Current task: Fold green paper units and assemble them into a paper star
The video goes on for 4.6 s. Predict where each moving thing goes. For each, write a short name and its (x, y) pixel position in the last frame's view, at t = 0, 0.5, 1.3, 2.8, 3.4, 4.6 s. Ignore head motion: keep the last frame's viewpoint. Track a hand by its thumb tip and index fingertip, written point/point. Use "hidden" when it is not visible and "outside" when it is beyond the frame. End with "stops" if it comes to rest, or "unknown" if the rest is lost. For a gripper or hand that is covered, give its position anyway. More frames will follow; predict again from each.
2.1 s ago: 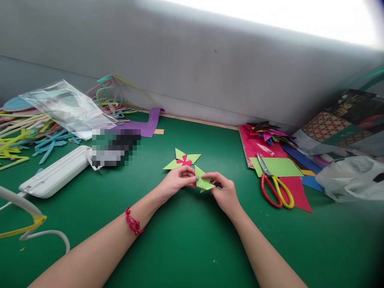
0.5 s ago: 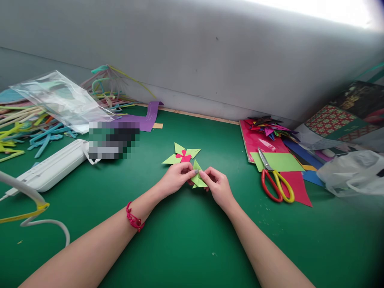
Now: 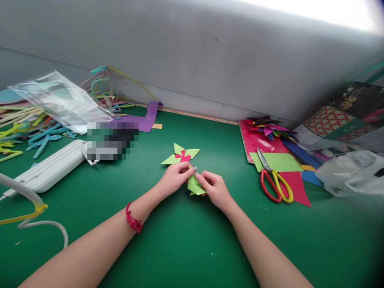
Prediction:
folded green paper unit: (195, 185) (193, 183) (199, 177) (200, 171) (196, 185) (203, 168)
left hand: (198, 169)/(192, 177) (195, 164)/(192, 176) (199, 170)/(198, 177) (203, 177)/(203, 181) (202, 177)/(200, 184) (204, 178)/(205, 184)
right hand: (198, 176)/(203, 186) (197, 177)/(203, 188) (202, 171)/(206, 183) (203, 170)/(206, 179) (203, 172)/(206, 184) (210, 166)/(211, 177)

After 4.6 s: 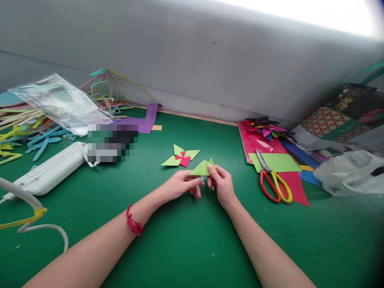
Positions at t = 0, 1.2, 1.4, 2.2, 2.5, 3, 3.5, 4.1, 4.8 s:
folded green paper unit: (203, 169) (206, 165) (206, 164) (202, 173) (203, 172) (208, 158) (203, 165) (205, 168) (207, 163)
green and red paper star: (183, 158) (185, 159) (182, 155) (194, 165) (195, 164) (192, 157) (194, 160) (195, 164) (192, 159)
left hand: (204, 179)/(205, 185) (179, 163)/(172, 160) (179, 162)/(174, 161) (192, 170)/(196, 174) (192, 170)/(194, 170) (189, 161)/(191, 158) (193, 164)/(193, 160) (195, 170)/(197, 165) (193, 165)/(194, 160)
right hand: (210, 167)/(210, 178) (207, 170)/(209, 168) (206, 170)/(207, 169) (204, 174)/(201, 173) (205, 173)/(202, 171) (213, 164)/(212, 153) (211, 165)/(206, 157) (211, 164)/(208, 163) (205, 168)/(207, 159)

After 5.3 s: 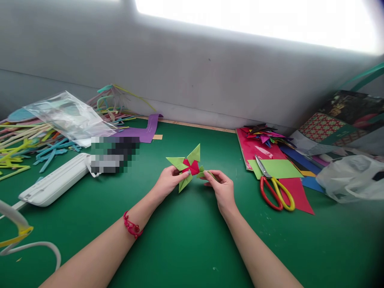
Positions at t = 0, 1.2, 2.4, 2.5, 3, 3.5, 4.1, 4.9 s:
folded green paper unit: (205, 174) (206, 175) (206, 176) (205, 181) (203, 183) stops
right hand: (208, 174)/(207, 173) (204, 177)/(207, 178) (202, 178)/(205, 182) (201, 178)/(204, 182) (206, 176)/(203, 180) (203, 178)/(200, 184) stops

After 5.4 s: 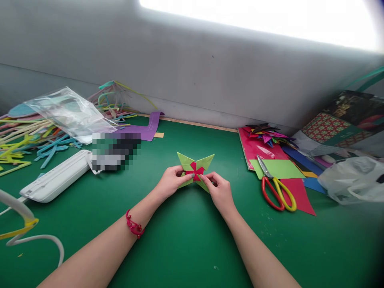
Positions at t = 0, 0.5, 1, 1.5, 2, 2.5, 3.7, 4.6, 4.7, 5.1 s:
folded green paper unit: (203, 184) (203, 184) (211, 175) (203, 177) (202, 180) (204, 178) (204, 179) (208, 175) stops
green and red paper star: (196, 171) (195, 171) (203, 167) (192, 170) (191, 170) (193, 171) (193, 170) stops
left hand: (196, 175)/(196, 170) (196, 175)/(197, 169) (194, 171)/(192, 166) (190, 166)/(196, 166) (193, 170)/(192, 166) (195, 173)/(194, 167) (197, 175)/(196, 168) stops
right hand: (204, 177)/(202, 181) (204, 177)/(205, 182) (209, 174)/(209, 172) (210, 181)/(200, 175) (213, 176)/(208, 169) (204, 179)/(204, 180) (203, 180)/(200, 179) (209, 177)/(206, 176) stops

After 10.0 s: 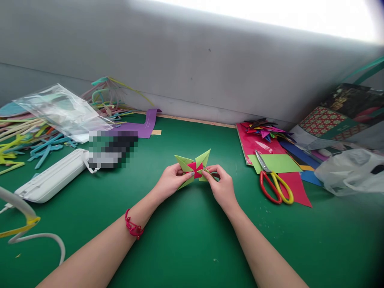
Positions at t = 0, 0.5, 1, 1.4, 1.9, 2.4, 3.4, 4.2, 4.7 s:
green and red paper star: (195, 169) (195, 167) (197, 169) (194, 167) (198, 169) (194, 167) (195, 169) (187, 169) (185, 165)
left hand: (195, 173)/(196, 165) (192, 166)/(194, 161) (194, 169)/(196, 162) (193, 167)/(195, 162) (195, 171)/(197, 165) (193, 169)/(194, 162) (195, 173)/(195, 164) (195, 172)/(193, 168) (192, 168)/(193, 167)
right hand: (206, 171)/(207, 175) (204, 171)/(206, 174) (202, 173)/(205, 178) (200, 174)/(202, 174) (202, 174)/(206, 179) (200, 174)/(202, 177) (201, 174)/(203, 180) (200, 174)/(200, 178) (199, 173)/(199, 180)

